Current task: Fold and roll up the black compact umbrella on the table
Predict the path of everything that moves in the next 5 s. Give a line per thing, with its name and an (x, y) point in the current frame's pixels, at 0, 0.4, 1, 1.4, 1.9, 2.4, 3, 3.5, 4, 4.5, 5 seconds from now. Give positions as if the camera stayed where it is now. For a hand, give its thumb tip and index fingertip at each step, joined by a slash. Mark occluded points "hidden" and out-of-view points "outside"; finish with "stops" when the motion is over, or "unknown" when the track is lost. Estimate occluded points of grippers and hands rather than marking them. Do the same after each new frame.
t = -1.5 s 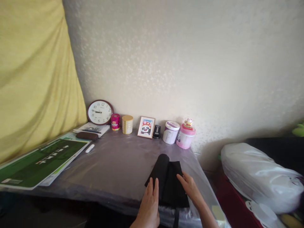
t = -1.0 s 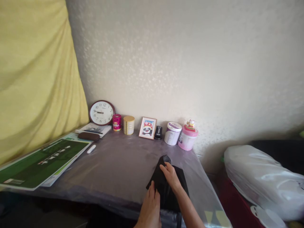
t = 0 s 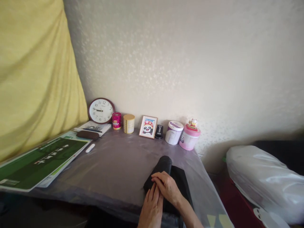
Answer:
black compact umbrella: (164, 186) (165, 187) (166, 187) (166, 186) (164, 184) (163, 184) (162, 182) (163, 179) (162, 179) (165, 184) (165, 184)
left hand: (157, 211)/(162, 187) (153, 210)/(161, 186) (154, 221)/(161, 186) (153, 220)/(160, 185) (155, 224)/(159, 188) (152, 218)/(155, 190) (159, 210)/(162, 186) (157, 198)/(163, 186) (157, 195)/(161, 183) (154, 215)/(159, 183) (154, 220)/(158, 182)
right hand: (156, 177)/(151, 177) (159, 166)/(155, 167) (188, 175)/(185, 176) (180, 180)/(180, 181) (163, 167)/(163, 165) (157, 169)/(158, 165) (154, 170)/(153, 178) (157, 176)/(153, 176) (160, 158)/(157, 160) (184, 171)/(181, 175) (177, 175)/(177, 178)

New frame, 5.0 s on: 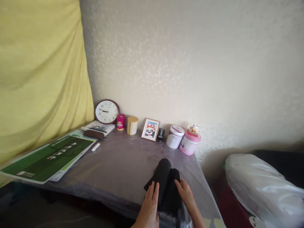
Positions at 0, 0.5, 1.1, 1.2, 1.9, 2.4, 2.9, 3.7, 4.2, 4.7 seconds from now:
left hand: (152, 218)/(157, 184) (152, 219)/(157, 184) (150, 215)/(155, 190) (149, 215)/(153, 190) (152, 201)/(162, 188) (148, 202)/(160, 186) (147, 206)/(157, 183) (150, 189)/(150, 176) (149, 192)/(151, 182) (151, 202)/(151, 180)
right hand: (176, 179)/(176, 181) (169, 169)/(169, 167) (159, 169)/(160, 165) (158, 168)/(159, 165) (156, 176)/(153, 174) (159, 166)/(155, 165) (165, 171)/(162, 166) (184, 182)/(180, 180) unknown

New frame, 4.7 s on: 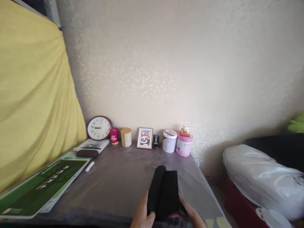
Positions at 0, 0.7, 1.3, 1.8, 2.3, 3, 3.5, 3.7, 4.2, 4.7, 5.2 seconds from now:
left hand: (151, 214)/(149, 190) (151, 219)/(150, 191) (151, 223)/(150, 192) (152, 219)/(155, 203) (152, 223)/(157, 195) (153, 219)/(155, 192) (153, 222)/(153, 192) (150, 223)/(153, 191) (147, 225)/(153, 192) (146, 226)/(152, 192) (147, 227)/(152, 194)

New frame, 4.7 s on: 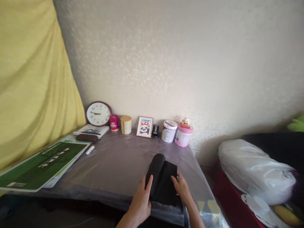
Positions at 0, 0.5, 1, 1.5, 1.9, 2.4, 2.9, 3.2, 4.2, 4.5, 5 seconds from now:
left hand: (143, 203)/(151, 176) (144, 205)/(150, 177) (144, 203)/(146, 178) (146, 201)/(153, 178) (143, 197)/(154, 178) (144, 199)/(151, 179) (144, 204)/(150, 177) stops
right hand: (172, 174)/(173, 175) (156, 160)/(157, 158) (153, 161)/(153, 160) (152, 169)/(147, 168) (159, 157)/(157, 154) (153, 164)/(149, 164) (173, 160)/(170, 159) (174, 174)/(173, 175) (172, 169)/(170, 174) (173, 171)/(171, 174) (168, 163)/(167, 168)

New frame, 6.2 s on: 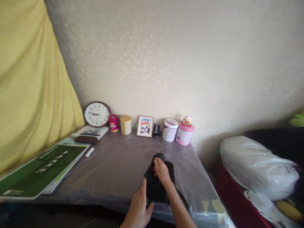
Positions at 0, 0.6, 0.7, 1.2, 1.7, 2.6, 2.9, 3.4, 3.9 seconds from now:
left hand: (148, 202)/(146, 178) (152, 202)/(153, 179) (152, 203)/(154, 180) (151, 200)/(150, 179) (152, 197)/(150, 178) (152, 198)/(150, 178) (152, 199)/(150, 178) (152, 200)/(151, 178) (152, 202)/(152, 180)
right hand: (156, 161)/(153, 159) (152, 170)/(148, 169) (153, 171)/(148, 171) (163, 158)/(161, 154) (171, 166)/(169, 166) (205, 187)/(201, 186) (168, 178)/(163, 170) (168, 167)/(168, 162) (154, 165)/(162, 157)

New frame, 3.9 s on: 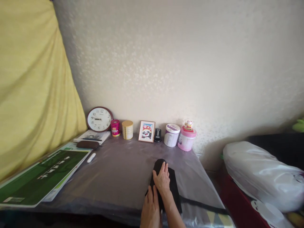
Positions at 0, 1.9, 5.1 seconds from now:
black compact umbrella: (160, 186) (162, 187) (167, 195)
right hand: (156, 171)/(164, 163) (159, 171)/(166, 164) (167, 181)/(165, 181)

